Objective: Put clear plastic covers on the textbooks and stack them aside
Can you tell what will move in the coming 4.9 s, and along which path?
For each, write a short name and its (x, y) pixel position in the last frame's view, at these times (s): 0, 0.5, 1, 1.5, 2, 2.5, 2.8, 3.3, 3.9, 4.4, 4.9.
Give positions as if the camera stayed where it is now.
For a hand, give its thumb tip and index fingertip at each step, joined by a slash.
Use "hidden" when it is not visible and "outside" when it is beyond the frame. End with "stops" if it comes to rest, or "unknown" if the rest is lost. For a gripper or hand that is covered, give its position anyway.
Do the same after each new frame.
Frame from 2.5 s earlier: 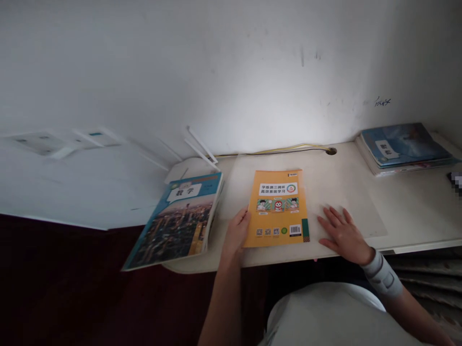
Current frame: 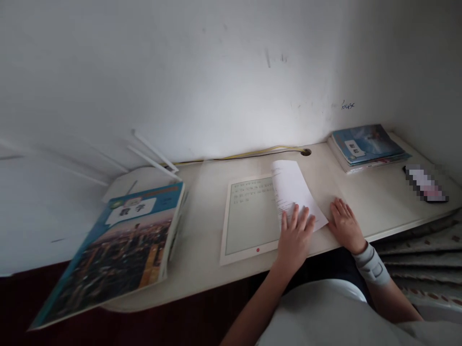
orange workbook: (273, 211) (272, 212) (277, 209) (278, 209) (278, 212) (278, 212) (280, 214) (280, 212) (284, 214) stops
left hand: (310, 231)/(315, 219) (314, 229)/(316, 218) (323, 229)/(325, 218) (324, 228)/(326, 218) (325, 234)/(327, 223) (325, 233)/(330, 224) (330, 234)/(333, 224) (235, 221)/(232, 210) (228, 228)/(228, 217) stops
right hand: (331, 219)/(330, 204) (333, 215)/(329, 204) (336, 213)/(331, 202) (337, 213)/(333, 201) (332, 214)/(330, 202) (332, 215)/(329, 205) (333, 215)/(329, 206) (321, 217)/(319, 203) (303, 231)/(302, 207) (304, 229)/(303, 204) (305, 227)/(303, 203)

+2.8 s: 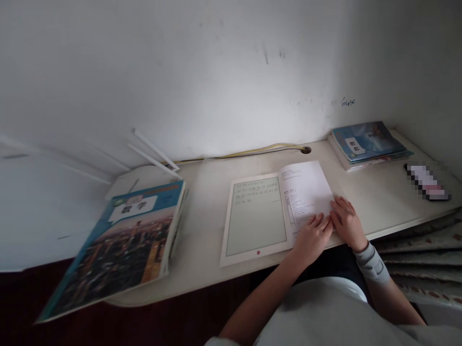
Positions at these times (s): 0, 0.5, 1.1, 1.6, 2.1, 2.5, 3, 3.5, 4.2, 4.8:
orange workbook: (280, 211) (279, 210) (283, 212) (282, 211) (283, 210) (290, 206) (291, 207) (297, 204) (294, 200) (270, 212)
left hand: (329, 232)/(333, 222) (235, 219)/(232, 208) (227, 226)/(227, 215) (225, 226)/(228, 216) (225, 227)/(230, 216) (226, 228)/(230, 216) (226, 228)/(229, 215) (227, 228)/(230, 215) (274, 235)/(266, 213) (230, 212)/(240, 214)
right hand: (332, 213)/(329, 204) (320, 215)/(319, 201) (302, 229)/(301, 204) (303, 227)/(303, 202) (304, 225)/(302, 201) (311, 219)/(307, 197) (315, 218)/(313, 197) (320, 215)/(318, 194) (345, 184)/(326, 181) (272, 223)/(265, 198)

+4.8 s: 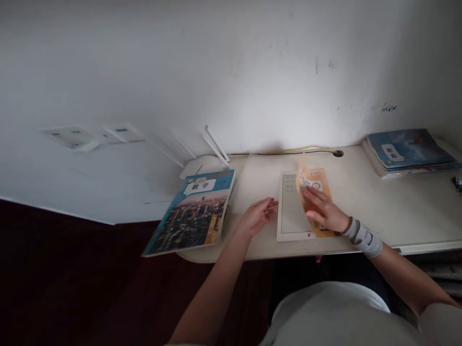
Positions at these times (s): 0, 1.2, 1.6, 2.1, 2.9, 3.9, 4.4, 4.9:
orange workbook: (305, 204) (310, 205) (318, 173) (353, 187) (357, 210) (355, 213) (354, 206) (348, 206)
clear plastic book cover: (318, 199) (318, 199) (322, 191) (328, 179) (308, 187) (303, 197) (300, 194) (303, 198)
left hand: (271, 198)/(277, 202) (281, 199)/(283, 196) (288, 189)/(287, 184) unknown
right hand: (307, 214)/(302, 191) (327, 195)/(322, 194) (345, 183)/(341, 175) (325, 222)/(363, 188) (374, 200)/(368, 192) (321, 232)/(317, 213) (323, 221)/(320, 206) (356, 205)/(366, 193)

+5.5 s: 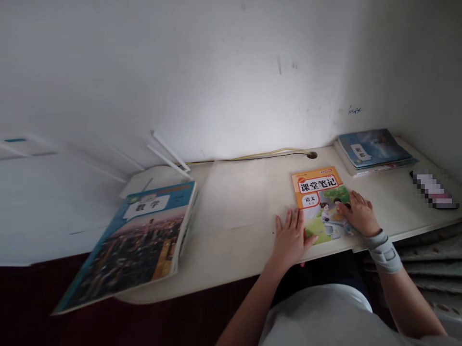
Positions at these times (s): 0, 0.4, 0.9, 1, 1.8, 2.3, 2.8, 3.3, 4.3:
orange workbook: (325, 205) (323, 206) (318, 204) (317, 203) (309, 209) stops
clear plastic book cover: (278, 204) (271, 205) (268, 203) (268, 202) (259, 205) stops
left hand: (315, 237)/(303, 212) (311, 215)/(313, 214) (293, 210)/(285, 206) (286, 213)/(272, 199) (277, 220)/(264, 203) (270, 219)/(262, 201) stops
right hand: (340, 204)/(348, 193) (319, 220)/(307, 200) (292, 199)/(291, 181) (289, 201)/(288, 185) (274, 210)/(264, 197) (283, 200)/(283, 181) (286, 263)/(276, 253) (285, 258)/(277, 251) (282, 191)/(283, 175)

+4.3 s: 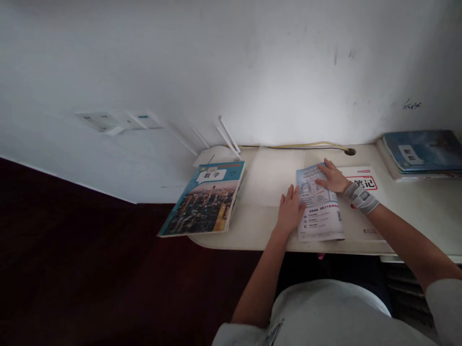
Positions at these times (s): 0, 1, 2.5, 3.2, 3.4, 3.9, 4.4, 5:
orange workbook: (338, 203) (337, 202) (333, 203) (359, 193) (358, 197) (363, 202) (351, 214) (345, 202)
clear plastic book cover: (290, 190) (290, 193) (283, 203) (379, 189) (374, 199) (364, 202) (351, 210) (342, 195)
left hand: (302, 203)/(298, 187) (328, 233)/(333, 216) (270, 221)/(267, 225) (392, 195)/(382, 171) (392, 204)/(383, 184) (350, 171)/(342, 164) (328, 181)/(320, 182) (334, 198)/(328, 181)

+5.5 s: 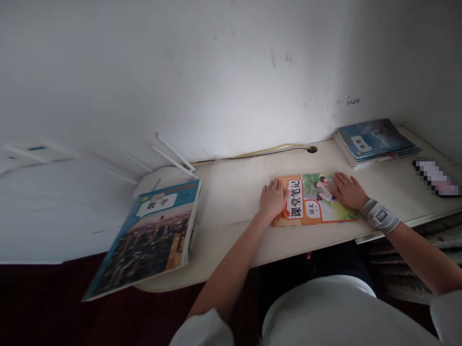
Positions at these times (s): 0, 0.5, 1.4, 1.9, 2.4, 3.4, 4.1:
left hand: (287, 189)/(281, 182) (282, 176)/(280, 177) (321, 198)/(312, 183) (311, 197)/(307, 183) (284, 185)/(279, 178) (274, 177)/(274, 172) (284, 177)/(285, 172)
right hand: (334, 188)/(335, 176) (340, 169)/(341, 170) (330, 165)/(330, 164) (304, 202)/(304, 182) (327, 177)/(330, 167) (339, 162)/(338, 161) (326, 170)/(326, 166)

